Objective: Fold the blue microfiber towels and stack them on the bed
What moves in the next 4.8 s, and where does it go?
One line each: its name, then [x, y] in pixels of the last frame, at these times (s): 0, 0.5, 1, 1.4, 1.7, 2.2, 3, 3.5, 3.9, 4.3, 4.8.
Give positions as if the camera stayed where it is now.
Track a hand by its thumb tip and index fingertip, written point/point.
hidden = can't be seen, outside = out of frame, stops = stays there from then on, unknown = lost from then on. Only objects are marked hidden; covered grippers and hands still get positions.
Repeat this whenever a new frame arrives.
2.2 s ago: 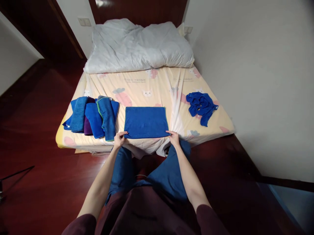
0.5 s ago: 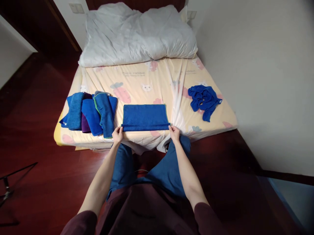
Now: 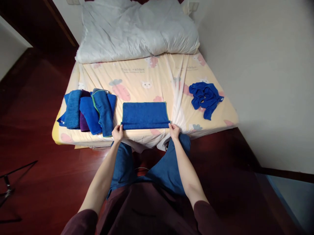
blue towel with green trim: [145, 116] [145, 116] [145, 117] [145, 116] [145, 116] [145, 117] [145, 123] stops
left hand: [121, 125]/[122, 127] [123, 126]/[121, 125] [130, 132]/[132, 125] [128, 132]/[130, 123] [125, 130]/[129, 123] [123, 132]/[128, 126] [119, 138]/[124, 130] [119, 137]/[124, 132] [120, 134]/[122, 130] [121, 130]/[121, 130] [120, 130]/[118, 128]
right hand: [169, 123]/[169, 126] [169, 123]/[170, 124] [166, 131]/[162, 125] [165, 130]/[162, 123] [166, 129]/[163, 122] [170, 129]/[165, 125] [172, 133]/[166, 128] [173, 133]/[167, 129] [172, 130]/[168, 127] [172, 128]/[170, 126] [171, 127]/[171, 126]

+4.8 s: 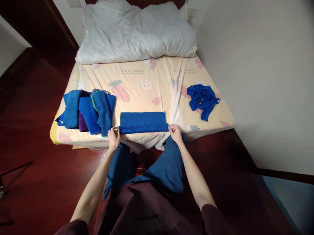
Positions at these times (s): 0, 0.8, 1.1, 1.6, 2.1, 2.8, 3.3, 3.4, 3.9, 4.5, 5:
left hand: [119, 130]/[117, 128] [119, 130]/[118, 129] [120, 132]/[119, 128] [123, 136]/[127, 127] [120, 136]/[126, 127] [118, 138]/[123, 130] [119, 130]/[118, 127] [119, 130]/[118, 127] [119, 130]/[119, 127] [120, 131]/[119, 125] [125, 137]/[127, 128]
right hand: [169, 127]/[169, 126] [169, 129]/[170, 129] [170, 129]/[170, 129] [165, 132]/[163, 127] [167, 131]/[162, 127] [168, 133]/[163, 128] [168, 127]/[167, 127] [168, 127]/[168, 126] [168, 128]/[169, 126] [169, 128]/[168, 126] [164, 133]/[162, 126]

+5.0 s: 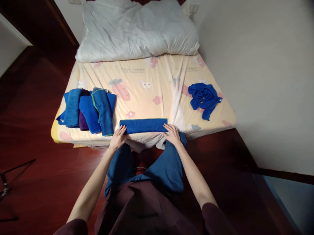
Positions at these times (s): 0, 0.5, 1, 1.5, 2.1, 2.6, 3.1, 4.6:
left hand: [126, 136]/[127, 127] [120, 136]/[126, 130] [119, 133]/[122, 127] [120, 127]/[119, 124] [120, 126]/[119, 124] [120, 129]/[119, 126] [126, 130]/[128, 134] [121, 127]/[122, 126]
right hand: [165, 132]/[162, 126] [168, 133]/[163, 129] [168, 130]/[166, 126] [168, 125]/[168, 125] [166, 125]/[167, 124] [166, 126]/[166, 124] [163, 128]/[161, 128] [162, 131]/[159, 129]

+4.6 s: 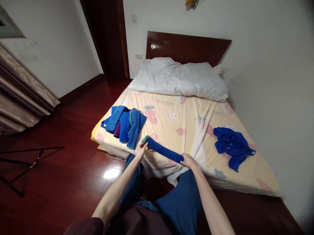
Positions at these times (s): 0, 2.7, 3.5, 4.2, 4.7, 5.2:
blue towel with green trim: [163, 150] [146, 121] stops
long royal blue towel: [235, 146] [235, 146] [235, 146] [235, 146] [235, 143] [202, 159]
left hand: [148, 142]/[148, 142] [146, 123]/[147, 114] [142, 133]/[143, 134] unknown
right hand: [181, 161]/[179, 158] [148, 146]/[156, 138] [171, 166]/[170, 164] [226, 162]/[227, 159] [242, 161]/[240, 159] [178, 168]/[175, 167]

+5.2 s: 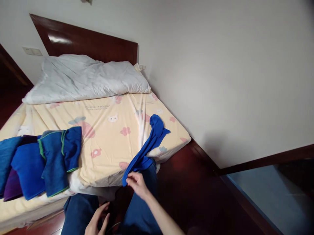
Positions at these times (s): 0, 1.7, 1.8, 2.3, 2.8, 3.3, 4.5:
long royal blue towel: [146, 152] hidden hidden hidden outside outside outside
crumpled royal blue towel: [156, 121] [157, 124] [162, 124] [162, 126] stops
right hand: [125, 180]/[125, 180] [156, 134]/[155, 131] [161, 132]/[161, 130] [124, 191]/[109, 195] [121, 234]/outside outside [135, 182]/[132, 183]

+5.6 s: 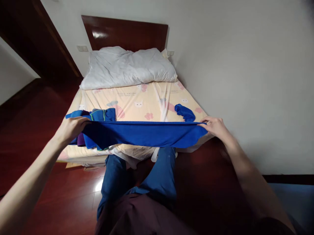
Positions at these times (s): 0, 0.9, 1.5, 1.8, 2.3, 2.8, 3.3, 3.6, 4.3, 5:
long royal blue towel: [142, 133] [154, 133] [155, 104] [152, 102] [149, 128] [153, 130] [149, 131] [149, 131] [149, 132] [150, 130]
left hand: [89, 122]/[90, 121] [90, 122]/[93, 122] [104, 86]/[103, 87] [110, 109]/[110, 108] [114, 147]/[116, 144] [122, 146]/[121, 149] [144, 135]/[145, 129] [143, 136]/[145, 128] [143, 136]/[145, 128] [136, 123]/[134, 118]
right hand: [197, 123]/[200, 124] [225, 124]/[222, 124] unknown

